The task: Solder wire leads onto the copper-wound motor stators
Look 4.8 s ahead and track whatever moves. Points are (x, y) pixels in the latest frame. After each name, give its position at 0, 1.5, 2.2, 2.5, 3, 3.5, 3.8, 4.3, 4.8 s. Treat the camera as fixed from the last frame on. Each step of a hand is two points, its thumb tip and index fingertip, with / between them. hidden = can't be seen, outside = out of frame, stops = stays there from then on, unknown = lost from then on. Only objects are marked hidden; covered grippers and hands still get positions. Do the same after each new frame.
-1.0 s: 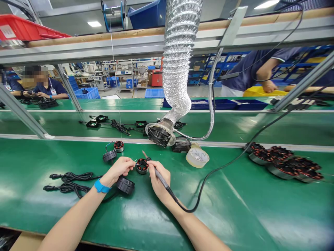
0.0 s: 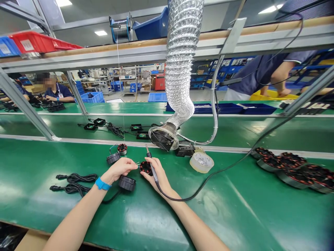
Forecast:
soldering iron: (153, 169) (153, 170) (153, 172) (152, 169) (153, 173) (245, 157) (235, 148) (217, 146) (214, 146)
copper-wound motor stator: (146, 168) (145, 168) (145, 168) (144, 168) (133, 162) stops
black motor housing with power cord: (127, 183) (127, 181) (127, 181) (127, 180) (122, 171) stops
left hand: (140, 166)/(134, 168) (136, 163)/(131, 165) (140, 165)/(137, 167) (139, 162)/(136, 166) (128, 154)/(128, 158) (125, 154)/(123, 157) (125, 155)/(124, 156) (120, 156)/(119, 159) (127, 161)/(124, 158)
right hand: (144, 172)/(145, 159) (143, 172)/(145, 159) (141, 173)/(144, 160) (142, 172)/(145, 160) (148, 169)/(145, 161) (241, 151)/(226, 154) (238, 140)/(226, 145) (211, 141)/(209, 144) (206, 140)/(204, 144)

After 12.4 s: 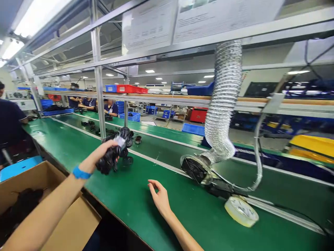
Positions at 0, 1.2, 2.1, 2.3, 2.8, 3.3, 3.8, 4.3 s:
bundle of black housings with cords: (115, 150) (146, 200) (152, 199) (152, 201) stops
left hand: (117, 145)/(120, 149) (136, 185)/(135, 189) (157, 165)/(153, 160) (157, 166)/(155, 158) (146, 163)/(140, 167) (145, 158)/(138, 166) (137, 165)/(130, 168) (127, 180)/(124, 171)
right hand: (148, 183)/(147, 183) (156, 178)/(155, 176) (160, 177)/(160, 176) (164, 177)/(165, 180) stops

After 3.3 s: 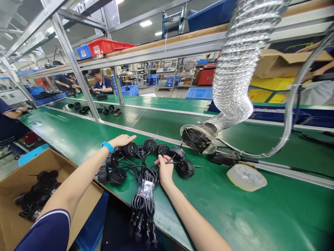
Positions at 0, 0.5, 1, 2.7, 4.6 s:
bundle of black housings with cords: (144, 178) (144, 179) (143, 179) (130, 166) (174, 167)
left hand: (137, 136)/(131, 144) (129, 145)/(123, 148) (114, 163)/(112, 153) unknown
right hand: (159, 154)/(164, 157) (158, 154)/(163, 157) (158, 154)/(163, 157) (134, 181)/(132, 155) (158, 142)/(158, 142)

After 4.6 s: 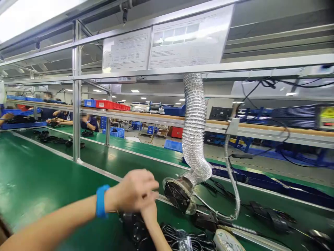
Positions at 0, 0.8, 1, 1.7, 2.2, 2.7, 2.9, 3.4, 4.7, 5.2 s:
bundle of black housings with cords: (159, 236) (144, 214) (141, 226) (141, 230) (139, 223) (153, 245) (153, 244) (154, 239) stops
small blue parts bin: (174, 111) (181, 111) (179, 110) (114, 167) (104, 178) stops
left hand: (154, 195)/(156, 192) (178, 112)/(175, 110) (176, 111)/(173, 107) (116, 176)/(117, 175) (114, 192)/(109, 189) (110, 179)/(108, 177) (110, 177)/(109, 178) (109, 173)/(110, 175) (130, 174)/(130, 174) (131, 175)/(131, 176)
right hand: (142, 196)/(141, 195) (143, 192)/(152, 189) (142, 193)/(151, 190) (139, 195)/(145, 189) (141, 190)/(143, 192) (141, 189)/(141, 188) (143, 189)/(141, 186) (142, 180)/(139, 178) (135, 181)/(133, 187) (135, 181)/(133, 187)

